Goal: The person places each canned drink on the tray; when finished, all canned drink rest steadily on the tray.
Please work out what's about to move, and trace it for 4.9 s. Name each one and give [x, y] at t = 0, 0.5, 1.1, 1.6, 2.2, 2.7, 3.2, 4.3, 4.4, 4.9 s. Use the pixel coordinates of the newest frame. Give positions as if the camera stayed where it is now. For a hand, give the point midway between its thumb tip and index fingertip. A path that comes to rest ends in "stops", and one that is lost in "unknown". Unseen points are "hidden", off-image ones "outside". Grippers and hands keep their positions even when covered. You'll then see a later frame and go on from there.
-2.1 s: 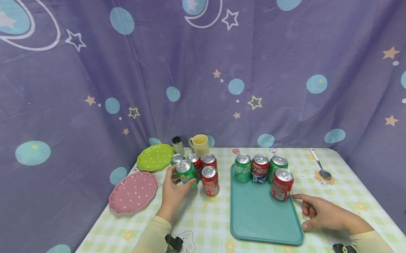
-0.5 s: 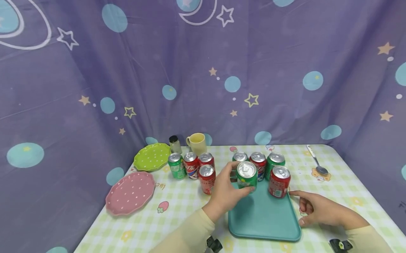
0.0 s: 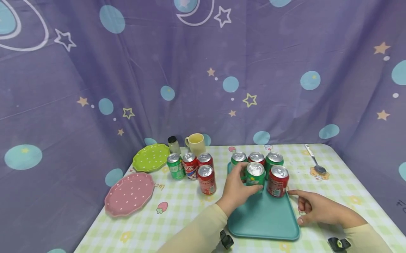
red soda can: [207, 180] [207, 180] [207, 180] [207, 180] [207, 180] [207, 181] [206, 181] [205, 179] [205, 178] [213, 174]
left hand: [252, 175] [255, 177] [254, 176] [243, 168] [204, 172] [202, 175] [202, 177] [201, 176] [201, 174] [209, 172]

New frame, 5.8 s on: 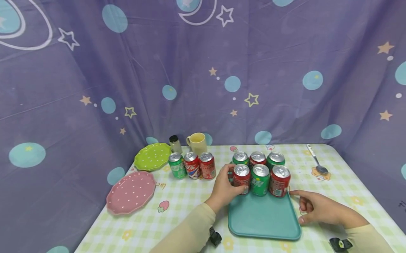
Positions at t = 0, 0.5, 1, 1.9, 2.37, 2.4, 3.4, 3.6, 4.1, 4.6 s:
green soda can: [178, 166] [178, 166] [178, 166] [177, 166] [177, 165] [177, 165] [174, 149] [190, 153] [234, 175] [266, 194]
left hand: [238, 175] [237, 175] [212, 157] [171, 160] [172, 162] [172, 162] [168, 146] [184, 149] [231, 173] [264, 191]

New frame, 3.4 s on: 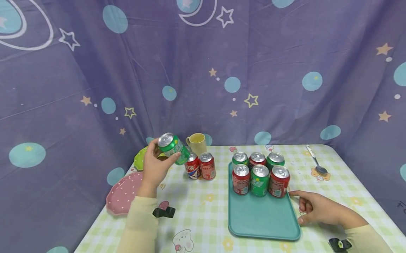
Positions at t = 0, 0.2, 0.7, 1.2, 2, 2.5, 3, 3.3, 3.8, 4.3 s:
green soda can: [174, 149] [190, 153] [234, 175] [266, 194] [285, 199] stops
left hand: [169, 146] [184, 150] [230, 173] [264, 191] [281, 195] [280, 194] [273, 189] [244, 168] [188, 145] [182, 155]

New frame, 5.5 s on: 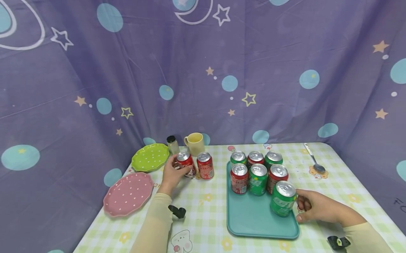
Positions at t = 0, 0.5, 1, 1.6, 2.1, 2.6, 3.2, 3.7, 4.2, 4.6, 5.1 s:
red and blue soda can: [186, 164] [173, 151] [196, 155] [244, 186] [258, 196] [261, 195] stops
left hand: [181, 160] [168, 148] [192, 151] [242, 181] [256, 193] [258, 193] [258, 192] [233, 168] [198, 155] [202, 161] [201, 158]

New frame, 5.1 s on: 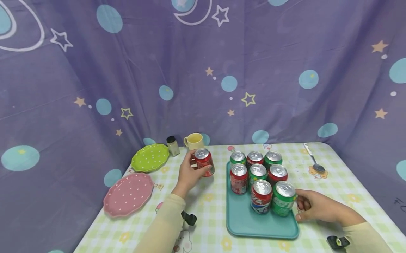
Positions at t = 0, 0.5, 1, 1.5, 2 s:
red soda can: [204, 162] [215, 177] [234, 194] [241, 196] [241, 196]
left hand: [201, 158] [212, 173] [231, 190] [237, 191] [237, 191]

